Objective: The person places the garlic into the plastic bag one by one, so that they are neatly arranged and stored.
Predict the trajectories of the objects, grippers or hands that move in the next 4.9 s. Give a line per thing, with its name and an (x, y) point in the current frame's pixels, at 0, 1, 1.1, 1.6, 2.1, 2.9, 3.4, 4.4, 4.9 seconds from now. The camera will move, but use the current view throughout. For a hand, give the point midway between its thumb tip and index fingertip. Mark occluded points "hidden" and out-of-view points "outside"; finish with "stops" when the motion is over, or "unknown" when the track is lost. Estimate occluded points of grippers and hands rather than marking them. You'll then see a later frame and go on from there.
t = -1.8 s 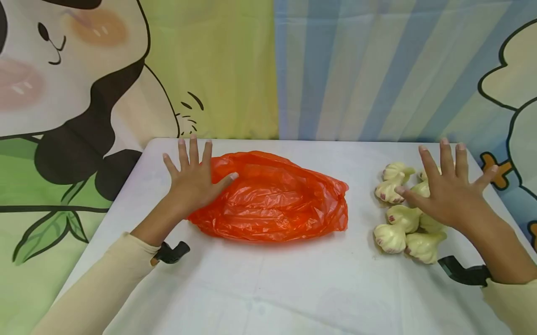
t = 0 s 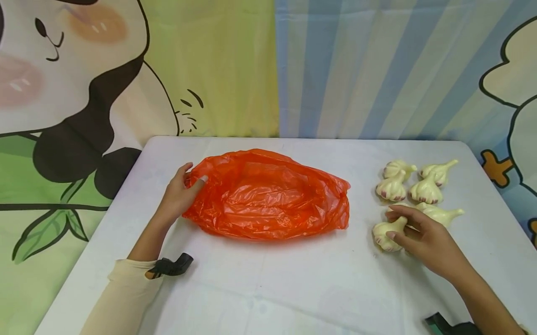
white garlic bulb: (388, 235) (384, 236) (384, 235) (384, 217) (372, 205) (324, 186) (307, 185) (265, 189) (252, 192)
left hand: (194, 169) (201, 173) (202, 174) (204, 175) (204, 175) (206, 174) (209, 175) stops
right hand: (387, 222) (382, 228) (383, 227) (383, 209) (373, 197) (326, 178) (304, 177) (259, 184) (244, 188)

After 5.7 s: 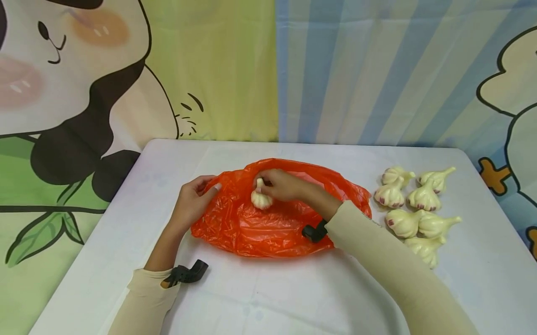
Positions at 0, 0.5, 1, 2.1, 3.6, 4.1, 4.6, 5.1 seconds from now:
white garlic bulb: (262, 196) (267, 181) (267, 178) (270, 176) stops
right hand: (253, 189) (260, 172) (262, 174) (273, 183) (317, 186) (348, 197) (379, 202) (418, 216)

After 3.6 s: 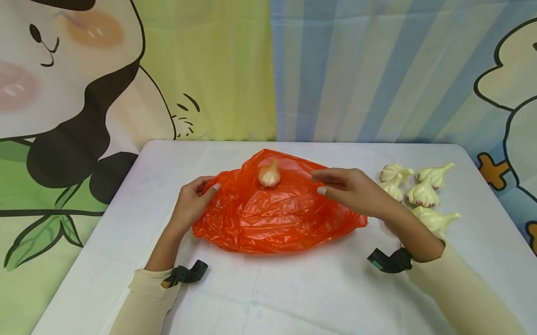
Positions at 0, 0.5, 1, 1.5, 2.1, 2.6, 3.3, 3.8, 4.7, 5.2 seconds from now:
white garlic bulb: (421, 248) (421, 248) (421, 248) (421, 248) (421, 248) (421, 248) (418, 251) (421, 250) (403, 228) (377, 212)
right hand: (314, 185) (346, 195) (377, 200) (416, 213) (453, 226) (452, 240) (424, 245) (424, 244) (408, 222) (380, 206)

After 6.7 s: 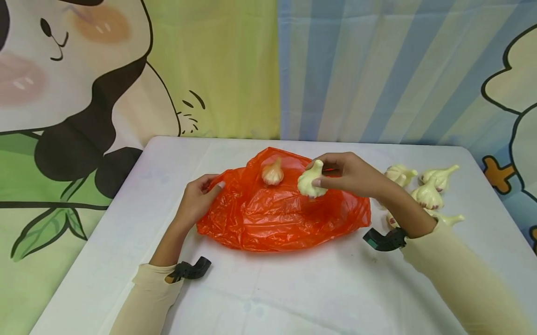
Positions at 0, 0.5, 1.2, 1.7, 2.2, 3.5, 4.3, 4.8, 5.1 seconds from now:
white garlic bulb: (312, 181) (293, 186) (290, 186) (293, 178) (292, 173) (298, 172) stops
right hand: (310, 178) (289, 183) (286, 184) (289, 174) (289, 170) (302, 164) (334, 167) (371, 182) (385, 191)

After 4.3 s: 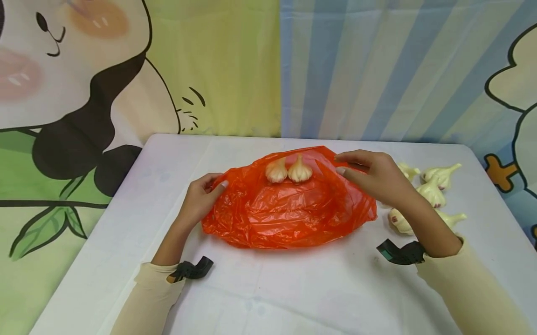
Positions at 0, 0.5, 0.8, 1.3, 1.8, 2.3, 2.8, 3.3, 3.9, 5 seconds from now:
right hand: (336, 165) (373, 181) (388, 189) (413, 195) (427, 200) (408, 207) (400, 214) (396, 217) (391, 222) (394, 222)

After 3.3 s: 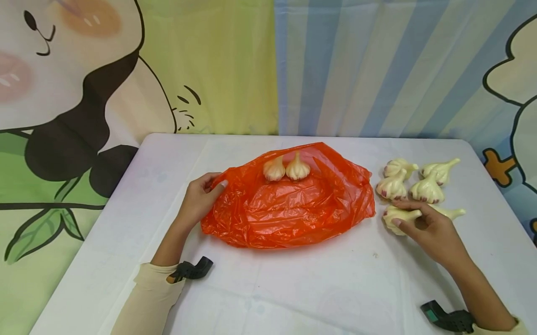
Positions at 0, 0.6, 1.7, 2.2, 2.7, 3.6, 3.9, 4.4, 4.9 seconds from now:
white garlic bulb: (399, 220) (396, 220) (397, 219) (400, 214) (395, 207) (361, 189) (344, 185) (327, 180) (316, 178)
right hand: (395, 213) (390, 219) (393, 219) (395, 213) (392, 203) (361, 188) (343, 183) (323, 178) (308, 177)

